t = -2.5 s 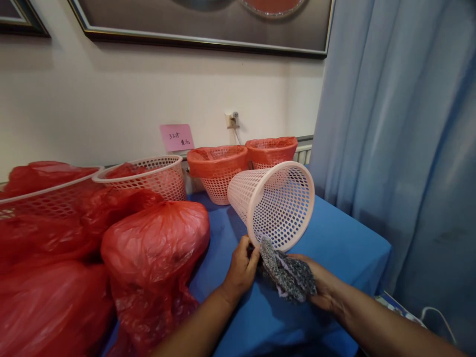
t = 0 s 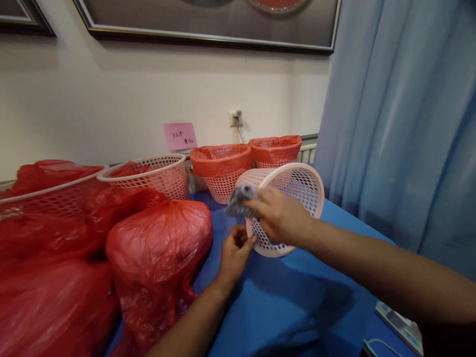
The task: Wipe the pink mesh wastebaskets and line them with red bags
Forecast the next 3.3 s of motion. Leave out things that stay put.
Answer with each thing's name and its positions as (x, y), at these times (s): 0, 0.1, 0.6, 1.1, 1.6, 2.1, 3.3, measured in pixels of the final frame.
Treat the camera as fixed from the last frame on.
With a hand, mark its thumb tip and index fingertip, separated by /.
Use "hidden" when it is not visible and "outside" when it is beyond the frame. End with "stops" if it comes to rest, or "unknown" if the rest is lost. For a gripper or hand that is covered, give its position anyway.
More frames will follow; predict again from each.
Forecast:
gray cleaning cloth: (242, 201) (261, 179) (306, 247) (289, 296) (314, 174) (271, 255) (327, 244)
right hand: (263, 216)/(248, 204) (277, 194)/(262, 177) (306, 232)/(304, 235) (284, 268)/(273, 280) (312, 159)/(308, 155) (273, 280)/(275, 280) (331, 256)/(324, 240)

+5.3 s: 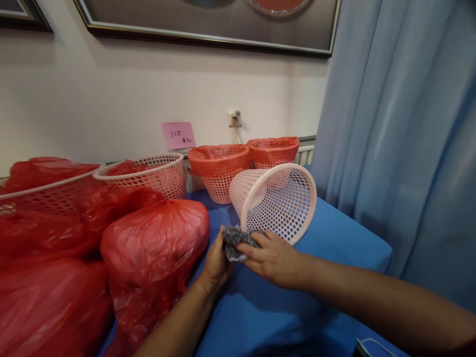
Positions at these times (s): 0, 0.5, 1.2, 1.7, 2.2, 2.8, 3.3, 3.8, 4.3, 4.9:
pink mesh wastebasket: (274, 202) (270, 203) (278, 212) (281, 211) (282, 214) (285, 212) (283, 205) (295, 214) stops
gray cleaning cloth: (238, 243) (282, 253) (287, 115) (286, 161) (274, 158) (295, 154) (329, 241) (274, 286) (286, 261) (324, 235)
left hand: (227, 226)/(241, 231) (246, 236)/(243, 231) (252, 241)/(247, 234) (253, 241)/(248, 235) (254, 243)/(248, 237) (253, 238)/(249, 233) (252, 237)/(246, 232) (261, 248)/(259, 241) (259, 247)/(255, 231) (256, 243)/(252, 227)
right hand: (248, 264)/(243, 260) (291, 265)/(282, 266) (288, 147)/(282, 124) (284, 164)/(282, 148) (270, 166)/(269, 156) (298, 168)/(295, 154) (326, 229)/(325, 227) (277, 263)/(266, 270) (285, 269)/(287, 244) (331, 247)/(323, 231)

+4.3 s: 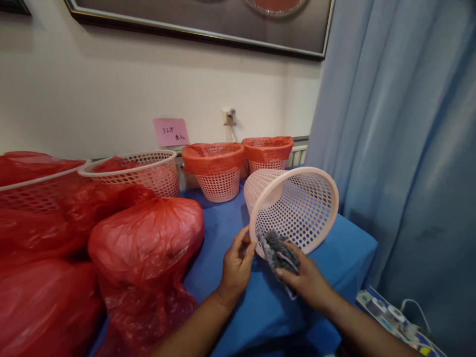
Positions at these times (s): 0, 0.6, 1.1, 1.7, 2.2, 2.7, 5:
pink mesh wastebasket: (291, 209) (290, 212) (288, 207) (287, 208) (288, 209) (265, 192) (252, 198)
gray cleaning cloth: (280, 256) (315, 231) (243, 208) (275, 260) (264, 220) (314, 267) (297, 243)
left hand: (254, 243)/(250, 228) (251, 239)/(246, 224) (252, 244)/(247, 227) (255, 240)/(250, 226) (252, 244)/(245, 225) (220, 211)/(211, 198) unknown
right hand: (279, 264)/(281, 240) (322, 241)/(315, 227) (255, 226)/(241, 221) (285, 282)/(272, 258) (265, 237)/(264, 216) (321, 302)/(322, 280) (218, 270)/(209, 271)

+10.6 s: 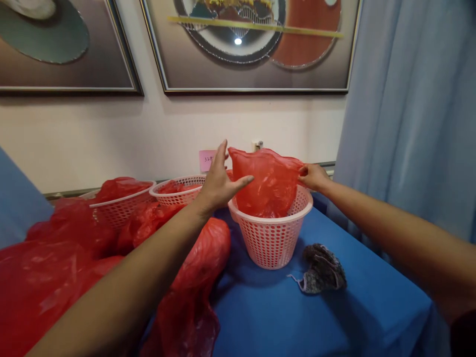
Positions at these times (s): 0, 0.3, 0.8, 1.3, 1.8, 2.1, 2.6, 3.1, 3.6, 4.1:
pink mesh wastebasket: (271, 230) (271, 230) (271, 230) (271, 230) (271, 230) (271, 230) (268, 234) (275, 239) (266, 244) (272, 242)
empty red plastic bag: (268, 183) (277, 185) (276, 183) (278, 187) (279, 196) (274, 199) (280, 195) (281, 195) (277, 214) (271, 212)
left hand: (254, 181)/(234, 144) (244, 192)/(250, 181) (243, 198)/(246, 202) (235, 217)/(236, 218) (230, 224)/(229, 230) (224, 223)/(226, 222) (230, 205)/(223, 201) (239, 213)/(233, 221) (256, 184)/(252, 182) (224, 217)/(224, 212)
right hand: (297, 178)/(299, 178) (313, 185)/(313, 186) (311, 192)/(303, 184) (321, 208)/(317, 207) (321, 226)/(316, 227) (320, 232)/(311, 224) (282, 225)/(269, 215) (312, 226)/(308, 227) (309, 223)/(304, 228) (318, 217)/(314, 223)

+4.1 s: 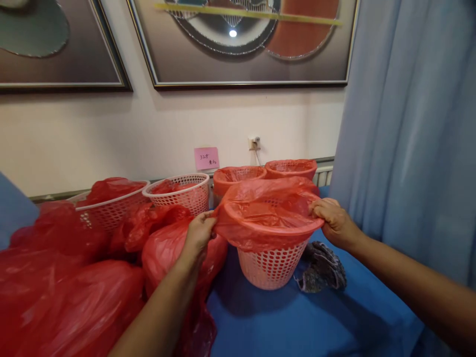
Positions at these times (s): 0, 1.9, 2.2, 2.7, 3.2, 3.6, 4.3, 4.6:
left hand: (218, 218)/(218, 213) (221, 226)/(216, 218) (209, 226)/(220, 225) (252, 264)/(250, 266) (232, 250)/(229, 247) (234, 231)/(229, 201) (222, 218)/(222, 212) (234, 236)/(232, 232)
right hand: (317, 216)/(312, 223) (278, 248)/(277, 237) (282, 246)/(284, 233) (281, 244)/(284, 240) (284, 246)/(288, 241) (296, 241)/(302, 242) (307, 235)/(307, 233) (307, 249)/(300, 231)

